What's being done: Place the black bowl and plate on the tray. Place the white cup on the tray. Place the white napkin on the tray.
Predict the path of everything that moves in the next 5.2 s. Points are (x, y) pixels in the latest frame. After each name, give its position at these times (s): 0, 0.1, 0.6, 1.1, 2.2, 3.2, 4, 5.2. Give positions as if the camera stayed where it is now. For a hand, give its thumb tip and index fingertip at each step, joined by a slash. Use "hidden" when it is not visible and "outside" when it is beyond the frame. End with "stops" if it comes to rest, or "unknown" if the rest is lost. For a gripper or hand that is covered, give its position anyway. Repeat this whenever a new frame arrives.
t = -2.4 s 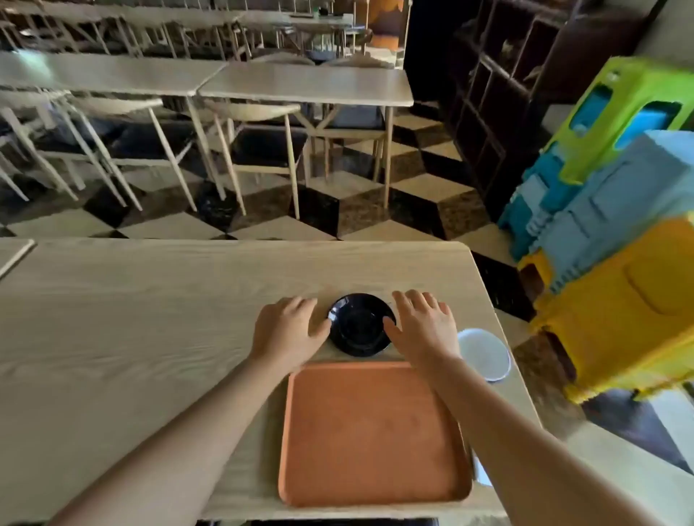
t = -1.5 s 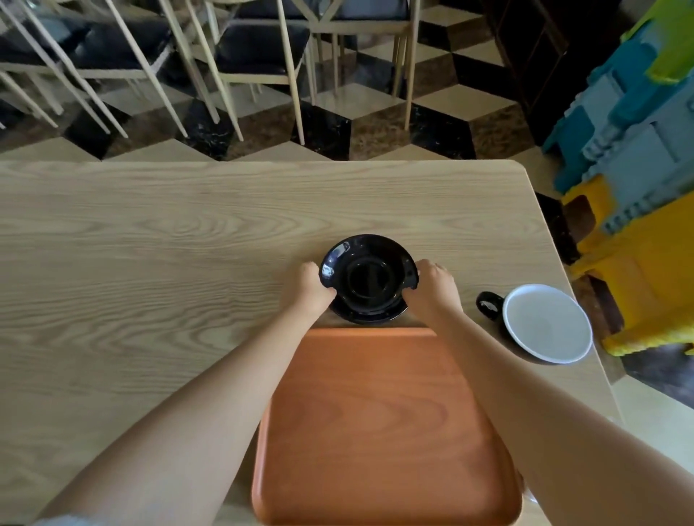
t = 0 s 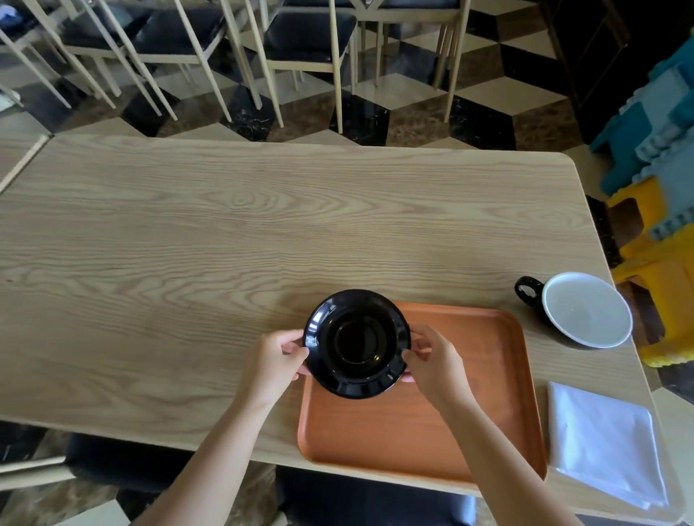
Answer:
black and white cup: (584, 311) (584, 311) (584, 311) (581, 310) (485, 328) stops
folded white napkin: (605, 442) (605, 442) (605, 442) (605, 442) (605, 442) (605, 442) (625, 447) (484, 429)
left hand: (302, 350)/(306, 329) (303, 346)/(300, 327) (487, 331)/(498, 290) (540, 322)/(548, 294) (455, 372)/(448, 340) (577, 468)/(566, 411) (565, 430)/(564, 410) (453, 473)/(458, 431)
right hand: (410, 353)/(398, 330) (406, 353)/(400, 328) (569, 360)/(576, 327) (584, 359)/(601, 338) (512, 364)/(518, 300) (597, 449)/(622, 414) (671, 447)/(677, 418) (515, 465)/(510, 433)

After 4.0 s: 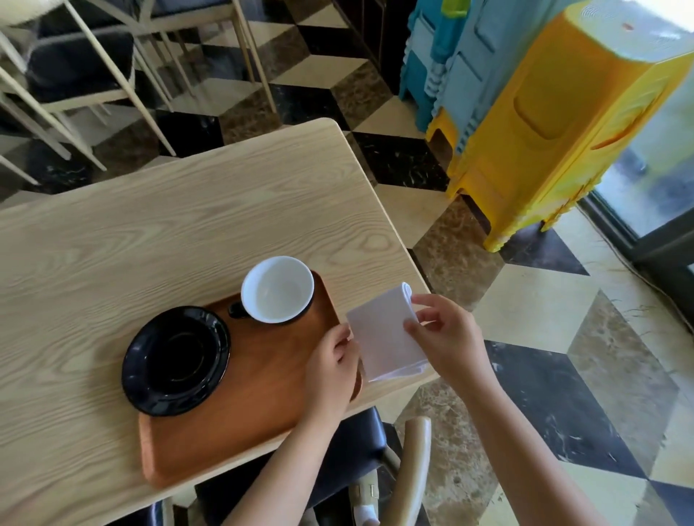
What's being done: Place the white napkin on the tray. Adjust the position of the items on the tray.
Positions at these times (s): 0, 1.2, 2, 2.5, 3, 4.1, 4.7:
black saucer: (177, 360) (177, 360) (182, 358) (197, 371) (200, 383) (182, 385) (182, 385)
black and white cup: (278, 290) (278, 290) (278, 290) (278, 290) (278, 290) (281, 290) (275, 308)
folded white napkin: (386, 333) (306, 373) stops
left hand: (354, 342)/(356, 327) (298, 421)/(290, 386) (164, 417)/(171, 391) (180, 445)/(186, 409) (177, 459)/(189, 422) (247, 299)/(246, 289) (237, 319)/(239, 308)
right hand: (407, 318)/(406, 296) (335, 387)/(333, 364) (205, 391)/(214, 373) (238, 403)/(232, 385) (241, 417)/(233, 399) (312, 281)/(306, 271) (309, 300)/(301, 291)

